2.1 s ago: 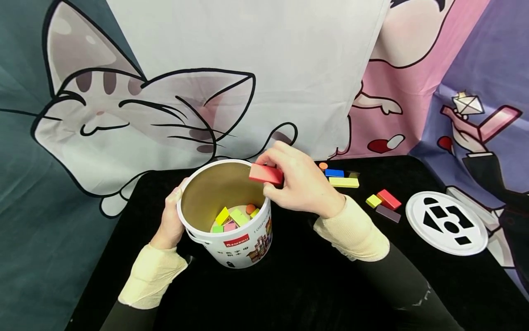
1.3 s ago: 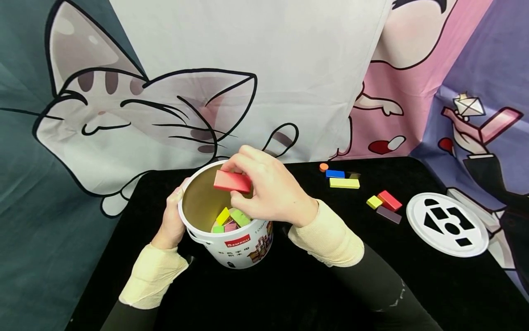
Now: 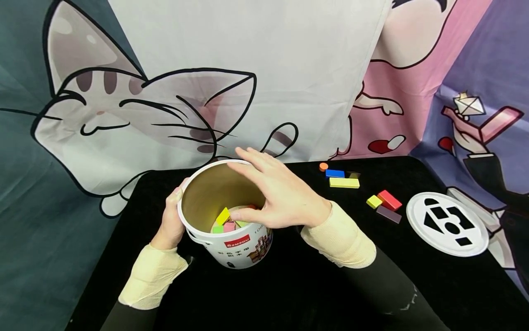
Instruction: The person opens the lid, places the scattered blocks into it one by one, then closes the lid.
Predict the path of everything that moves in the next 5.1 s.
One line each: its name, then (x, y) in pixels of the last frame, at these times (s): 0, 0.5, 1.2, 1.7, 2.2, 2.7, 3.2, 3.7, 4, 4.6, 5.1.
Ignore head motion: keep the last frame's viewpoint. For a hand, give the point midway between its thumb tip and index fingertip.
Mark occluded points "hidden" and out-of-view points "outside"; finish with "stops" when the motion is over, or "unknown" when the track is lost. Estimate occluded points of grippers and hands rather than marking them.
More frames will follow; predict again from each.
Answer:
red rectangular block: (389, 200) (389, 200) (389, 200) (387, 197) (386, 195) (386, 197) (381, 193) (359, 190) (350, 193) (329, 188) (300, 179)
right hand: (231, 189) (280, 185) (339, 185) (368, 189) (382, 194) (385, 199) (379, 194) (356, 190) (348, 192) (327, 188) (296, 178)

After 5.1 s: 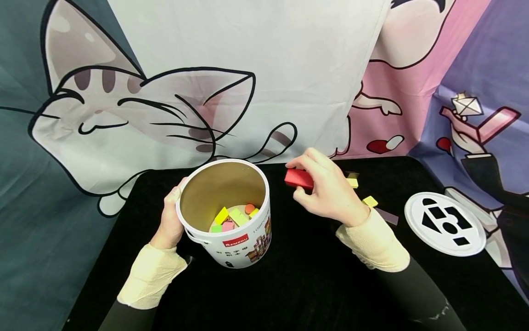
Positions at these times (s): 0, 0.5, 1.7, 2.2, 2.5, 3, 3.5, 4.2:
red rectangular block: (299, 178) (265, 177) (238, 211) stops
right hand: (295, 178) (260, 176) (206, 195) (234, 189) (270, 181) (318, 185) (346, 194) (369, 206)

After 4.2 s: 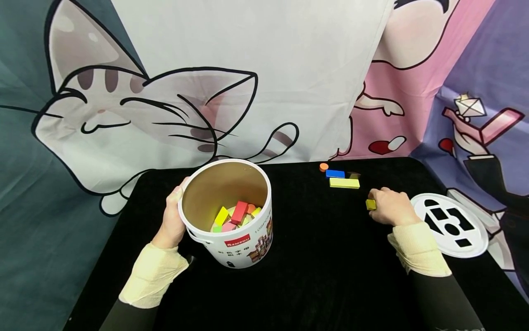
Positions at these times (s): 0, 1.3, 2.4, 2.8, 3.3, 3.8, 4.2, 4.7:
small yellow block: (371, 204) (348, 197) (327, 186) (304, 179) (277, 177) (265, 172) (239, 182) (224, 187)
right hand: (371, 207) (351, 200) (327, 189) (303, 183) (271, 180) (258, 173) (232, 183) (216, 190)

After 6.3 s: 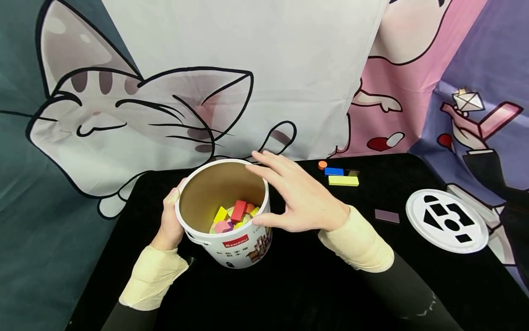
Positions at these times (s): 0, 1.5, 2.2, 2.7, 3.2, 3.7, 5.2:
dark purple rectangular block: (387, 216) hidden (379, 212) (378, 211) (376, 210) (363, 205) (307, 175)
right hand: (251, 195) (369, 219) (385, 220) (382, 220) (379, 217) (366, 210) (304, 176)

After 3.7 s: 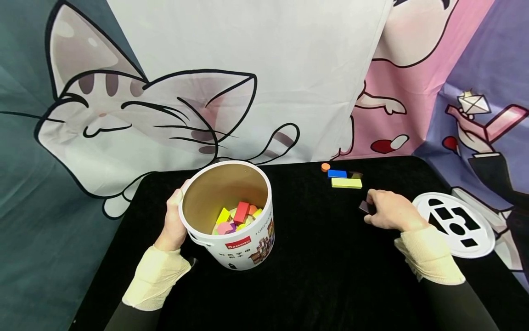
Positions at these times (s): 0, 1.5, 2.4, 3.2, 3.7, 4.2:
dark purple rectangular block: (366, 208) (309, 177) (248, 175) (225, 179) hidden hidden
right hand: (369, 213) (306, 178) (244, 176) (222, 181) (208, 196) (233, 188)

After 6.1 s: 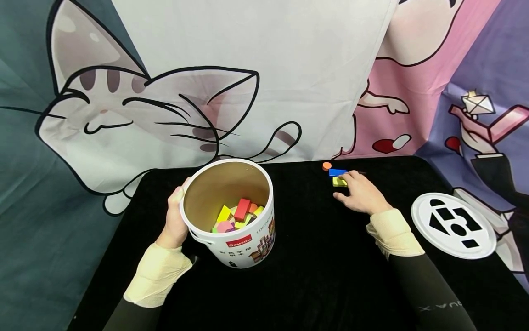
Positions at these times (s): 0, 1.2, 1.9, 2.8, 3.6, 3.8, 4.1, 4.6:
long pale yellow block: (340, 182) (342, 190) (337, 197) (335, 199) (326, 196) (322, 193) (320, 193) (314, 181)
right hand: (338, 186) (347, 194) (342, 202) (338, 204) (325, 200) (322, 197) (320, 194) (308, 181)

